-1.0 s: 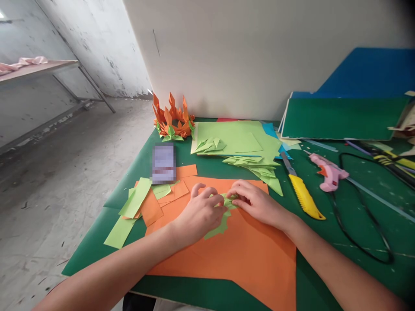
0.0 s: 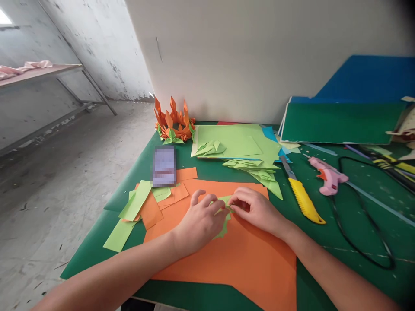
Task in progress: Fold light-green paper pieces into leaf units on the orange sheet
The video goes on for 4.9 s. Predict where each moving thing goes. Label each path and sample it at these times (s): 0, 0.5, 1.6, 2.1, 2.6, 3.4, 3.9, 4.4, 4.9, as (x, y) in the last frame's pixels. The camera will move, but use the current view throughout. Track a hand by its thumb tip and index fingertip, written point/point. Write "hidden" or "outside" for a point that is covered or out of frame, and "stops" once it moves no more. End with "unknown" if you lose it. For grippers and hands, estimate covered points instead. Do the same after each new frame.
right hand: (234, 205)/(232, 209) (232, 203)/(233, 206) (237, 207)/(231, 210) (238, 207)/(231, 209) (238, 206)/(231, 207) (238, 205)/(233, 208) (240, 205)/(232, 209) (242, 206)/(235, 211) (238, 206)/(234, 207)

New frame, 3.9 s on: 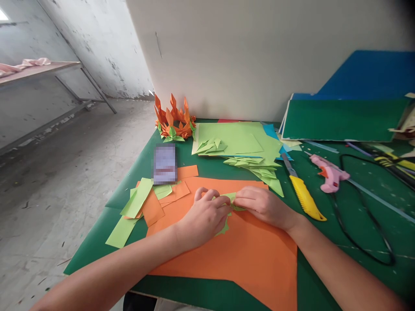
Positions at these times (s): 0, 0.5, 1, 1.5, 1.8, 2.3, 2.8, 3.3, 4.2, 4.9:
light-green paper piece: (233, 206) (234, 206) (233, 205) (230, 203) (230, 204) (236, 197) stops
left hand: (227, 212)/(230, 216) (225, 214)/(229, 216) (225, 214)/(232, 216) (226, 211)/(232, 214) (228, 212)/(230, 208) (235, 194)/(230, 199) (237, 197)/(230, 201) (236, 202)/(230, 203) (233, 203)/(229, 205) (237, 198)/(231, 205)
right hand: (241, 203)/(233, 207) (243, 204)/(236, 208) (239, 203)/(235, 205) (238, 203)/(236, 206) (236, 204)/(237, 207) (237, 195)/(241, 201) (237, 196)/(241, 202) (237, 195)/(240, 203) (240, 202)/(236, 206) (245, 205)/(232, 200)

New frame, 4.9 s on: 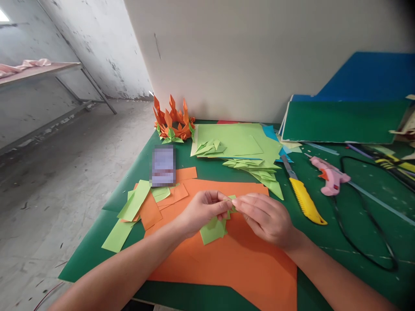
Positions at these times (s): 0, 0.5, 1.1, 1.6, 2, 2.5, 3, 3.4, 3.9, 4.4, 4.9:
left hand: (236, 202)/(230, 209) (233, 202)/(230, 208) (232, 203)/(232, 206) (235, 197)/(228, 204) (233, 197)/(230, 203) (236, 203)/(229, 203) (234, 199)/(227, 203) (237, 198)/(231, 203) (234, 199)/(227, 202) (230, 193)/(222, 201) (232, 202)/(227, 207)
right hand: (244, 209)/(231, 203) (240, 209)/(234, 208) (237, 202)/(238, 204) (237, 202)/(239, 206) (238, 202)/(240, 207) (237, 203)/(240, 209) (238, 206)/(240, 211) (239, 205)/(241, 209) (236, 200)/(238, 206) (235, 206)/(232, 205) (238, 207)/(233, 209)

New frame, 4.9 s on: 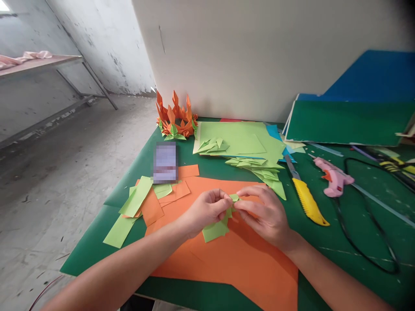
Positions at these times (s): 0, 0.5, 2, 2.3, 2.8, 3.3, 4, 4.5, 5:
left hand: (234, 200)/(229, 205) (235, 207)/(226, 209) (234, 205)/(231, 205) (237, 207)/(231, 206) (232, 207)/(231, 209) (234, 209)/(231, 211) (238, 198)/(228, 205) (238, 202)/(229, 207) (238, 202)/(231, 207)
right hand: (241, 206)/(235, 208) (242, 206)/(236, 212) (242, 201)/(245, 198) (242, 202)/(243, 201) (241, 203)/(241, 204) (240, 204)/(239, 206) (239, 203)/(237, 195) (241, 201)/(247, 197) (239, 202)/(237, 200)

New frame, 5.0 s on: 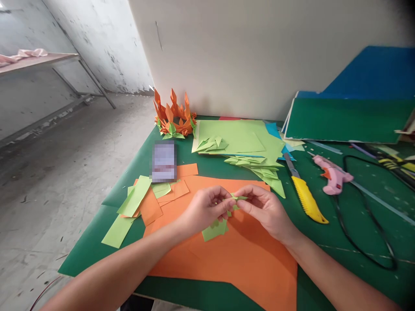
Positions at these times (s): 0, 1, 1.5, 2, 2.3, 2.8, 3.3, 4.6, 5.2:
light-green paper piece: (237, 199) (233, 204) (235, 204) (234, 210) (234, 213) (235, 216) (236, 219) (232, 211) (233, 203)
left hand: (237, 201)/(230, 205) (235, 208)/(231, 207) (236, 204)/(229, 207) (234, 213)/(228, 212) (233, 217)/(228, 215) (240, 220)/(229, 218) (241, 220)/(231, 220) (228, 204)/(227, 212) (238, 196)/(228, 204)
right hand: (238, 201)/(236, 198) (238, 197)/(241, 209) (237, 199)/(238, 208) (234, 208)/(235, 210) (234, 213)/(235, 212) (235, 216)/(237, 216) (235, 216)/(238, 217) (232, 208)/(232, 214) (233, 202)/(231, 208)

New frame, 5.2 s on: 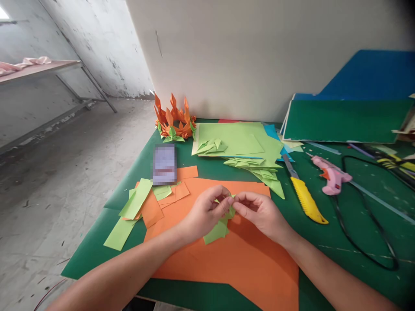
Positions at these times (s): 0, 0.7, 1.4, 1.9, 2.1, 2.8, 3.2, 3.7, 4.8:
light-green paper piece: (232, 205) (232, 202) (212, 175) (216, 170) stops
light-green paper piece: hidden hidden (219, 211) (219, 211) (220, 209) (225, 200) (225, 197) (227, 199) (230, 205)
left hand: (238, 198)/(228, 206) (234, 196)/(226, 200) (204, 176)/(212, 177) (208, 179)/(217, 177) (219, 197)/(222, 189) (213, 198)/(219, 199) (230, 206)/(224, 201) (231, 202)/(229, 197) (226, 204)/(227, 204)
right hand: (233, 204)/(231, 210) (231, 205)/(232, 208) (224, 217)/(217, 203) (224, 219)/(218, 202) (225, 217)/(219, 210) (237, 203)/(233, 200) (238, 202)/(234, 202) (239, 197)/(244, 193) (236, 196)/(235, 197)

